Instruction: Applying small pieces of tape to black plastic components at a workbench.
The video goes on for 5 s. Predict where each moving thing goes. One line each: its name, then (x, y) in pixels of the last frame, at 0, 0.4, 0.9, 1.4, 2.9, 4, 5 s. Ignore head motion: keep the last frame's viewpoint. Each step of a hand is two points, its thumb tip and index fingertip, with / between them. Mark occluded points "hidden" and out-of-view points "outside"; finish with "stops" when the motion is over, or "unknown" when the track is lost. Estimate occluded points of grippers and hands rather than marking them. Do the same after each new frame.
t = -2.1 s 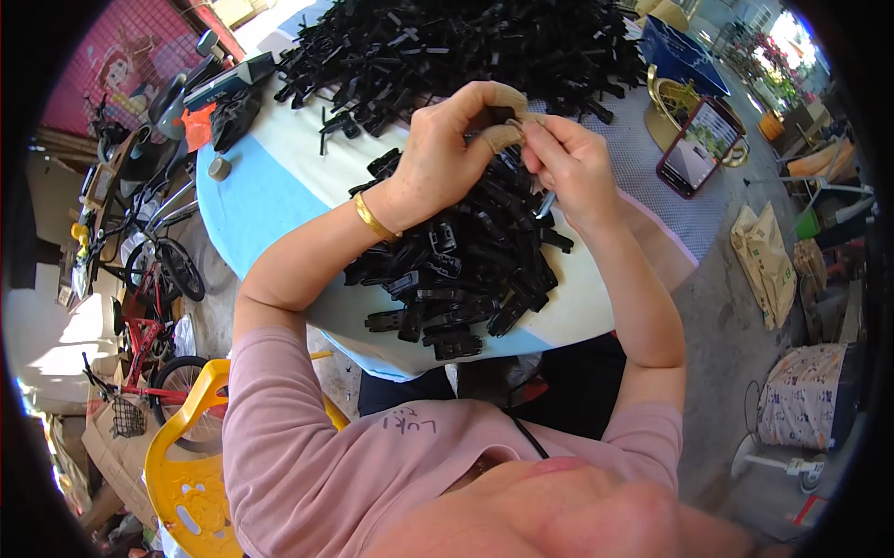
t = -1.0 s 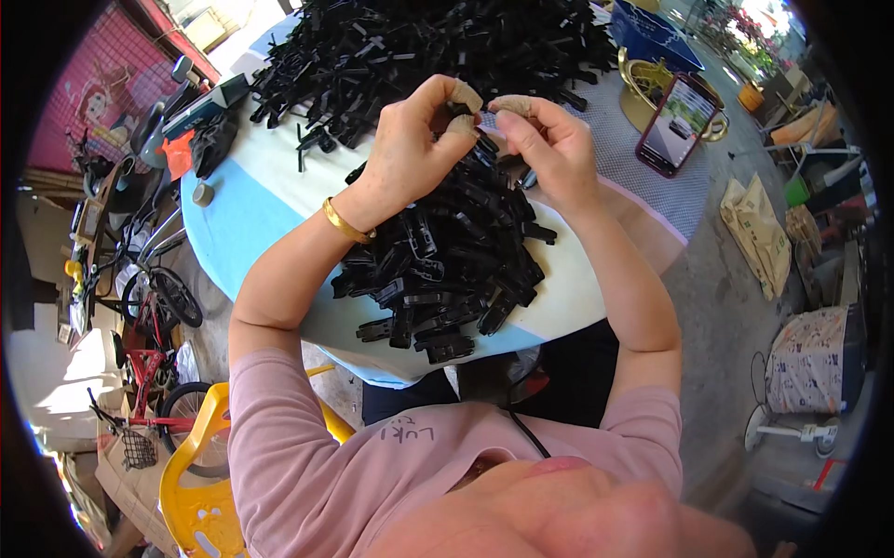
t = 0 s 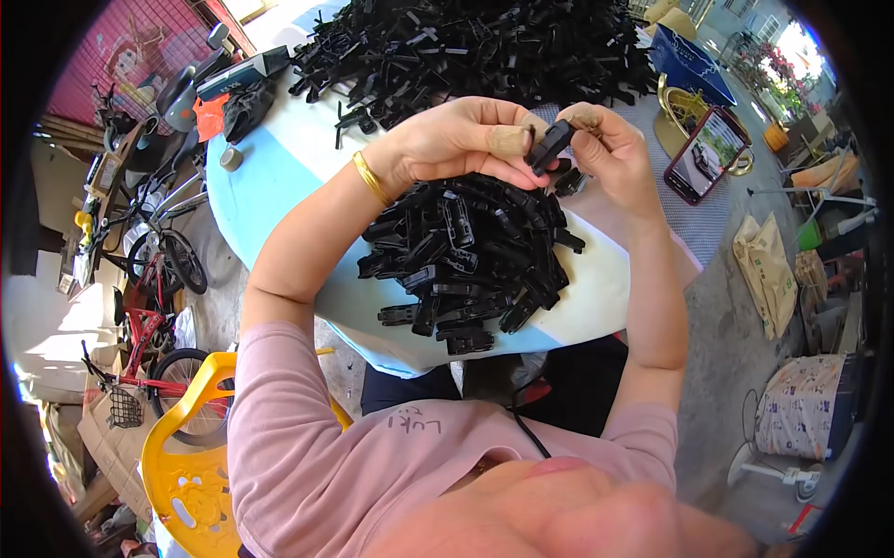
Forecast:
small metal hand tool: (581, 151) (578, 146) (566, 152) (584, 164) (607, 125) (566, 147) (555, 162)
black plastic part: (550, 145) (536, 111) (531, 119) (522, 126) hidden hidden hidden
black plastic part: hidden hidden hidden hidden (556, 103) (527, 109) (515, 115)
left hand: (529, 135)/(549, 142) (533, 130)/(523, 119) (538, 134)/(541, 105) (529, 137)/(540, 113) (515, 101)/(524, 80) (534, 136)/(524, 88) (527, 126)/(530, 105)
right hand: (574, 133)/(557, 117) (574, 121)/(564, 111) (559, 137)/(548, 133) (559, 130)/(546, 129) (588, 105)/(589, 85) (556, 115)/(543, 118) (540, 125)/(526, 128)

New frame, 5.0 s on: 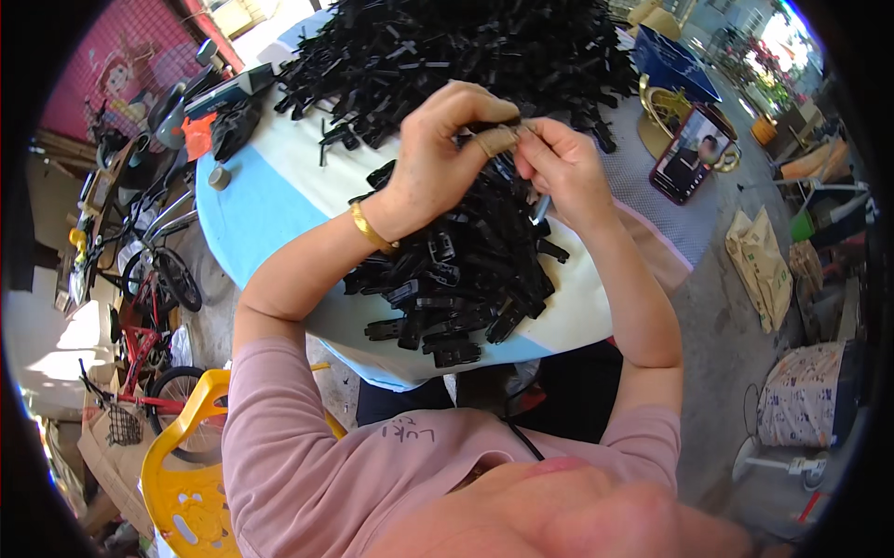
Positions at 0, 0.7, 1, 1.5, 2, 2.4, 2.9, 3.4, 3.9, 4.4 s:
small metal hand tool: (535, 170) (551, 165) (544, 165) (538, 171) (602, 119) (596, 123) (538, 165) (536, 159) (541, 165) (538, 169)
black plastic part: (492, 126) (515, 132) (498, 123) (493, 126) (500, 143) hidden hidden hidden hidden hidden
black plastic part: hidden hidden hidden hidden hidden hidden (502, 144) (503, 119) stops
left hand: (504, 136)/(506, 115) (512, 156)/(531, 108) (508, 152)/(520, 110) (511, 144)/(509, 119) (507, 161)/(522, 132) (523, 209)/(554, 138) (489, 124)/(520, 125) (500, 136)/(503, 100) (512, 139)/(505, 107) (510, 136)/(510, 106)
right hand: (518, 134)/(505, 138) (519, 144)/(521, 131) (533, 129)/(519, 129) (517, 137)/(504, 140) (580, 112)/(583, 105) (597, 131)/(603, 124) (533, 147)/(533, 150) (529, 132)/(515, 131) (524, 135)/(513, 143) (519, 136)/(508, 140)

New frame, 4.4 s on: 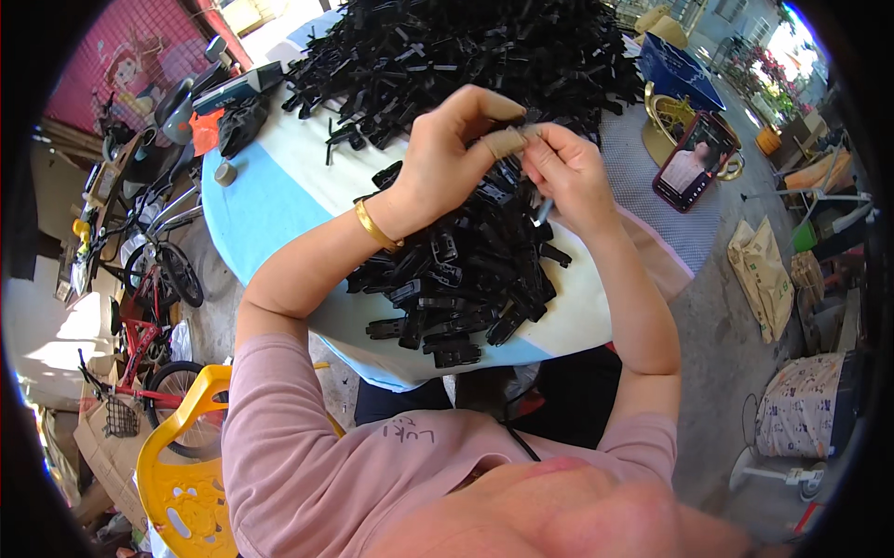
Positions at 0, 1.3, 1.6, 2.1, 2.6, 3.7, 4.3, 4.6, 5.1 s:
small metal hand tool: (541, 173) (545, 169) (541, 180) (593, 119) (569, 149) (534, 177) (539, 168) (548, 174) (587, 148)
black plastic part: (508, 124) (501, 126) (496, 135) (495, 191) hidden hidden hidden hidden hidden
black plastic part: hidden hidden hidden hidden (537, 121) (493, 130) (498, 122) (497, 128) hidden
left hand: (513, 140)/(514, 110) (514, 151)/(516, 117) (515, 151)/(511, 134) (508, 226)/(536, 183) (521, 170)/(527, 83) (512, 152)/(511, 127) (515, 146)/(513, 109) (508, 153)/(506, 111) (516, 162)/(527, 98)
right hand: (522, 140)/(511, 144) (526, 137)/(513, 139) (520, 145)/(505, 149) (595, 123)/(597, 106) (551, 112)/(553, 100) (517, 143)/(502, 146) (523, 141)/(507, 136) (530, 136)/(516, 131) (589, 124)/(572, 110)

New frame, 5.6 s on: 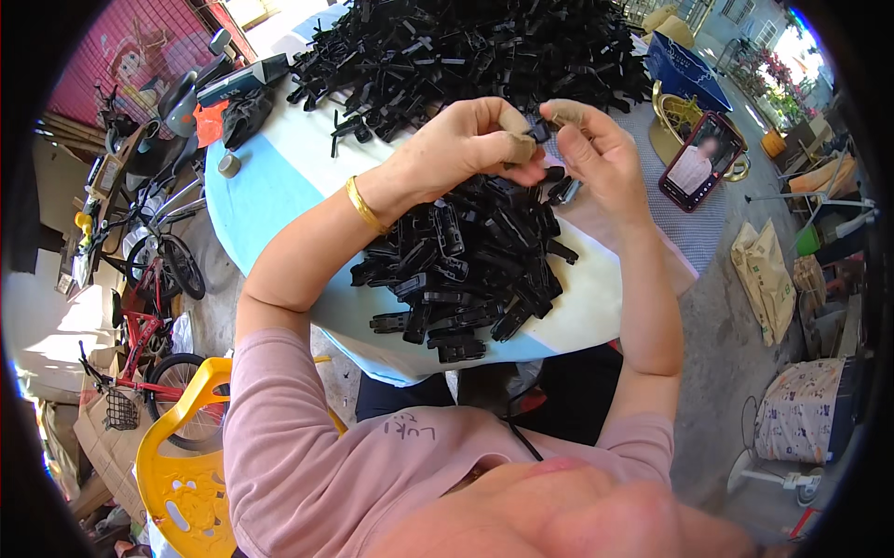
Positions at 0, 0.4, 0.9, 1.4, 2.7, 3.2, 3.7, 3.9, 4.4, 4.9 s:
small metal hand tool: (570, 156) (569, 156) (559, 161) (557, 172) (552, 171) (555, 158) (553, 157) (554, 166) (580, 147) (567, 169)
black plastic part: (538, 130) (522, 131) (524, 119) (514, 130) hidden hidden hidden hidden hidden hidden
black plastic part: hidden hidden hidden hidden (520, 119) (524, 116) (521, 125) (519, 134) (519, 113) (533, 136)
left hand: (533, 153)/(530, 147) (529, 146)/(518, 123) (525, 132)/(519, 109) (525, 147)/(528, 119) (526, 162)/(531, 68) (526, 137)/(521, 93) (526, 144)/(526, 115) (530, 143)/(530, 120) (506, 87)/(531, 76) (537, 167)/(554, 120)
right hand: (554, 136)/(548, 118) (552, 131)/(547, 125) (545, 136)/(539, 137) (540, 141)/(530, 147) (521, 145)/(522, 164) (547, 133)/(532, 136) (545, 139)/(540, 143) (536, 142)/(529, 148) (551, 142)/(558, 124) (539, 137)/(545, 131)

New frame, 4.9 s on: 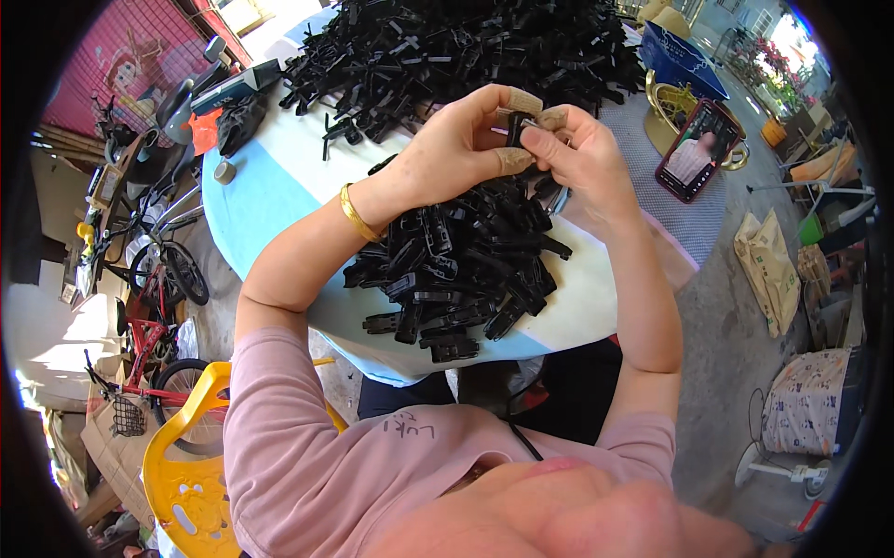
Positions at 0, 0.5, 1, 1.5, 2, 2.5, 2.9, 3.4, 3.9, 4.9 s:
small metal hand tool: (556, 162) (551, 159) (541, 172) (555, 116) (546, 121) (553, 128) (551, 124) (547, 149) (541, 159) (550, 132)
black plastic part: (518, 130) (507, 114) (494, 125) (484, 200) stops
black plastic part: hidden hidden hidden hidden hidden (491, 106) (497, 92) (509, 118) (504, 119) (497, 125)
left hand: (524, 162)/(540, 113) (520, 143)/(523, 97) (507, 140)/(509, 117) (478, 127)/(488, 104) (466, 108)/(461, 101) (490, 119)/(511, 77) (493, 103)/(503, 83) (511, 151)/(528, 96) (513, 147)/(517, 104) (510, 148)/(506, 76)
right hand: (525, 130)/(532, 125) (531, 130)/(516, 125) (519, 137)/(506, 138) (544, 118)/(548, 108) (531, 126)/(541, 111) (528, 124)/(533, 114) (527, 122)/(528, 110) (514, 135)/(518, 124) (526, 127)/(512, 127) (528, 135)/(521, 121)

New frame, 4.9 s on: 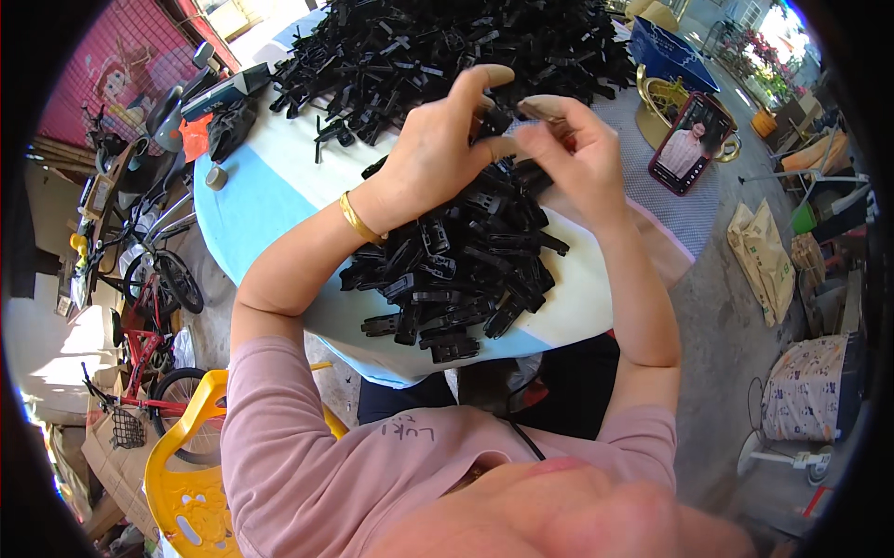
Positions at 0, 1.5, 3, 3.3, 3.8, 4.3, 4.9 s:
small metal hand tool: (545, 128) (537, 149) (531, 141) (558, 166) (548, 121) (539, 122) (543, 152)
black plastic part: hidden (503, 118) (496, 113) (480, 117) hidden hidden hidden
black plastic part: hidden hidden hidden hidden hidden (431, 79) (510, 109)
left hand: (506, 146)/(500, 73) (509, 140)/(509, 108) (504, 130)/(499, 95) (500, 153)/(498, 107) (427, 117)/(439, 109) (428, 88)/(425, 80) (499, 133)/(500, 123)
right hand: (523, 132)/(516, 118) (527, 132)/(521, 132) (498, 139)/(498, 133) (562, 99)/(540, 102) (525, 118)/(528, 111) (516, 125)/(520, 115) (523, 118)/(515, 101)

